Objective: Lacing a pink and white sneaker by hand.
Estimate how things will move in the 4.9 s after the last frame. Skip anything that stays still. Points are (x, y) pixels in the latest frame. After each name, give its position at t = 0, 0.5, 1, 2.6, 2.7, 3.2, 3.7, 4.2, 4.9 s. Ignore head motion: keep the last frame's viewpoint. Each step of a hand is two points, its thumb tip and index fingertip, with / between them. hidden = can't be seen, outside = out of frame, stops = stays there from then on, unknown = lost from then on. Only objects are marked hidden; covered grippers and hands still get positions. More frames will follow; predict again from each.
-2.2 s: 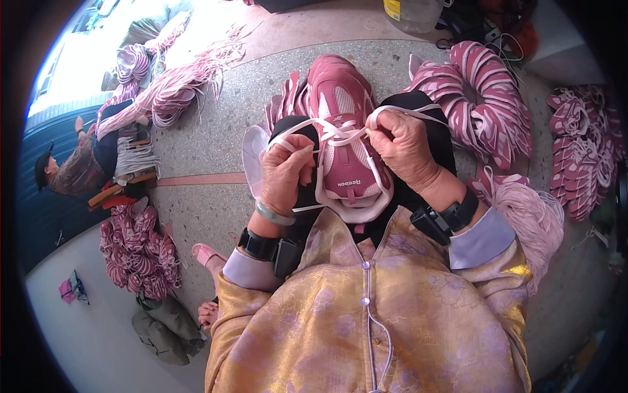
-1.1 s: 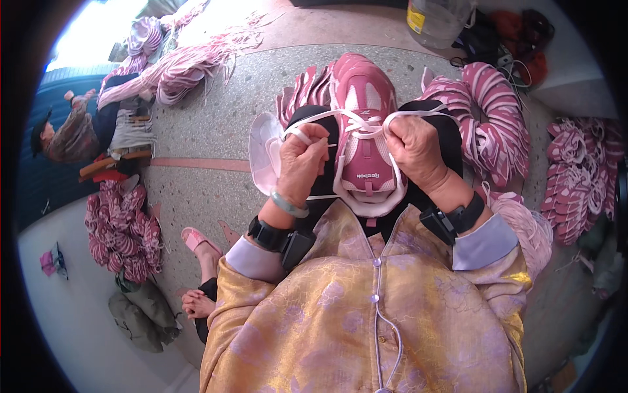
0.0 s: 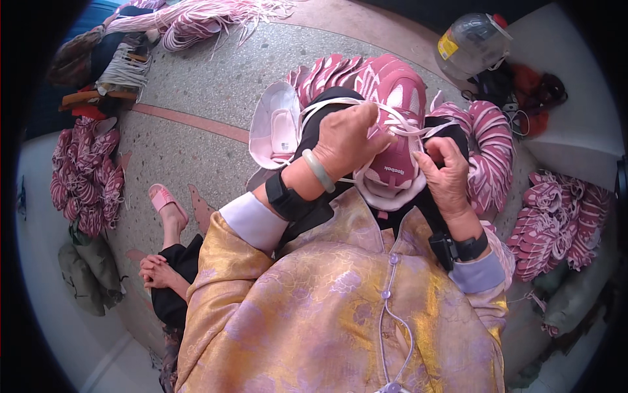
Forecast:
pale pink shoelace: (404, 125) (379, 109) (397, 126) stops
pink and white sneaker upper: (397, 135) (394, 122) (393, 134) stops
left hand: (388, 138)/(369, 124) (373, 136)/(376, 121) (375, 134)/(375, 123) (364, 117)/(367, 113) (365, 122)/(366, 117) (393, 164)/(392, 165) (354, 113)/(354, 112) (336, 70)/(350, 87) (375, 127)/(372, 123)
right hand: (418, 154)/(429, 149) (383, 133)/(387, 131) (461, 180)/(462, 192) (435, 179)/(440, 176) (435, 178)/(439, 175) (432, 177)/(437, 173) (431, 179)/(436, 175) (438, 181)/(442, 176) (502, 239)/(505, 234)

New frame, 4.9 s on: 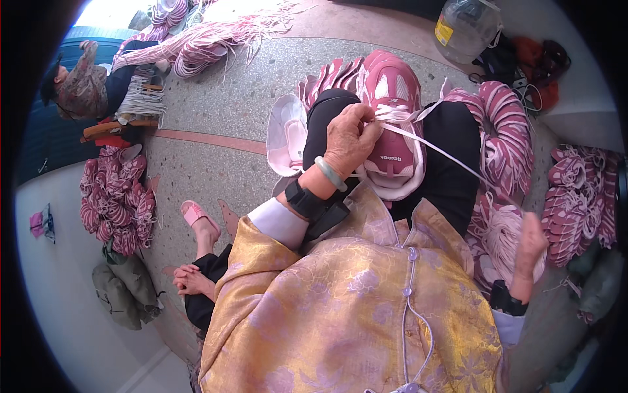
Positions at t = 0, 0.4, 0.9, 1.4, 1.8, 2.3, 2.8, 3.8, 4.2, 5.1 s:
pale pink shoelace: (394, 118) (415, 123) (414, 123) (411, 123) (389, 122) (392, 121) (395, 122) (397, 123) (396, 127) (397, 131)
left hand: (376, 123)/(373, 119) (403, 123)/(403, 117) (405, 131)/(407, 121) (392, 137)/(390, 127) (211, 183)/(209, 182) (349, 127)/(347, 115) (377, 131)/(374, 124) (317, 191)/(320, 192) (298, 161)/(296, 158) (151, 167)/(151, 172)
right hand: (525, 220)/(527, 214) (416, 155)/(429, 125) (421, 139)/(419, 120) (411, 151)/(427, 123) (422, 137)/(436, 117) (429, 113)/(428, 108) (417, 119)/(419, 129) (416, 115)/(407, 113) (434, 157)/(434, 151) unknown

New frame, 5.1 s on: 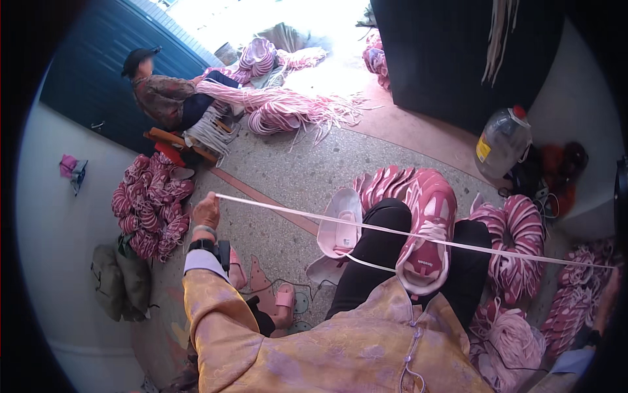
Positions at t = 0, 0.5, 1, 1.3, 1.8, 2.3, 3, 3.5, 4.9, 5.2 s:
pale pink shoelace: (432, 235) (435, 229) (439, 228) (433, 225) (433, 228) (430, 226) (432, 227) (438, 229) (425, 219) (435, 228)
left hand: (218, 195)/(215, 199) (398, 232)/(387, 248) (423, 217)/(422, 215) (405, 211)/(403, 220) (410, 224)/(412, 228) (405, 227)/(405, 229) (408, 224)/(407, 225) (416, 229)/(414, 230) (415, 238)/(419, 225) (419, 247)/(416, 233)

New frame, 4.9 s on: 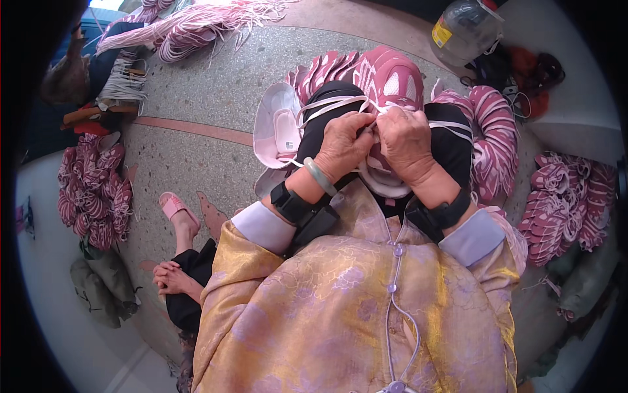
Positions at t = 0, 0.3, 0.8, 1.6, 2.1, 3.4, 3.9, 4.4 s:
pale pink shoelace: (383, 108) (398, 118) (396, 119) (400, 119) (397, 120) (417, 124) (385, 119) (393, 119)
pink and white sneaker upper: (394, 116) (395, 123) (393, 124) (391, 123) (389, 123) stops
left hand: (372, 133)/(375, 116) (380, 144)/(373, 126) (365, 112)/(370, 90) (376, 110)/(371, 107) (368, 122)/(370, 116) (407, 138)/(408, 124) (189, 168)/(188, 166) (367, 126)/(361, 115)
right hand: (382, 129)/(384, 128) (450, 177)/(453, 176) (476, 202)/(476, 200) (417, 143)/(424, 140) (483, 192)/(482, 196) (409, 150)/(431, 125) (423, 153)/(443, 130) (432, 119)/(430, 121)

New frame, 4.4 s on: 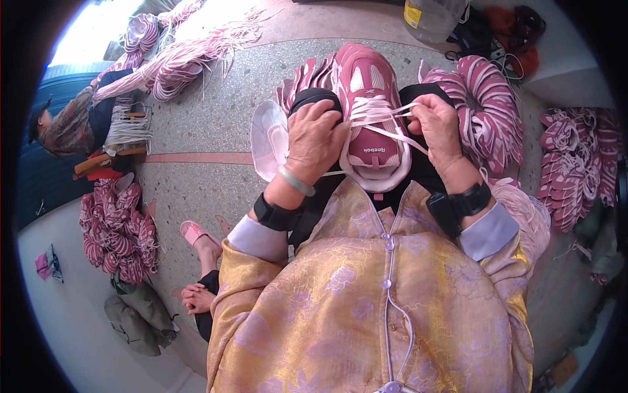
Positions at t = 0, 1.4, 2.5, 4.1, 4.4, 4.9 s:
left hand: (347, 126)/(339, 116) (290, 181)/(281, 186) (190, 174)/(195, 182) (285, 128)/(281, 131) (308, 131)/(302, 127) (328, 135)/(329, 125)
right hand: (412, 103)/(411, 106) (412, 141)/(413, 140) (543, 143)/(539, 143) (427, 134)/(426, 134) (429, 133)/(435, 132) (450, 125)/(450, 119)

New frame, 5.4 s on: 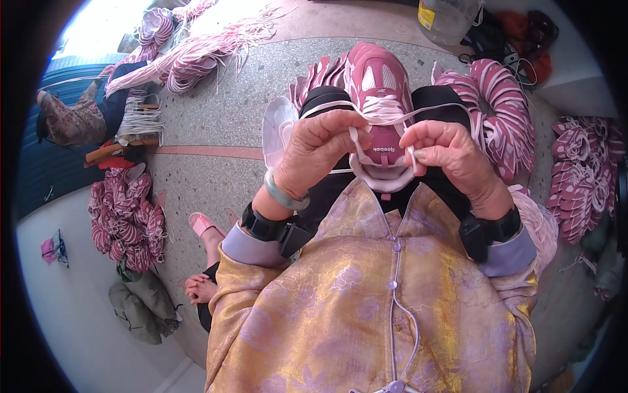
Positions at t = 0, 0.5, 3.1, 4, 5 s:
pale pink shoelace: (383, 110) (384, 110) (370, 111) (387, 111) (393, 101)
pink and white sneaker upper: (382, 118) (382, 118) (382, 118) (383, 118) (386, 105)
left hand: (357, 137)/(369, 127) (374, 123)/(389, 134) (157, 112)/(163, 108) (365, 142)/(371, 130) (390, 133)/(394, 115)
right hand: (418, 150)/(409, 147) (391, 158)/(383, 157) (587, 85)/(585, 79) (397, 142)/(399, 129) (397, 124)/(400, 119)

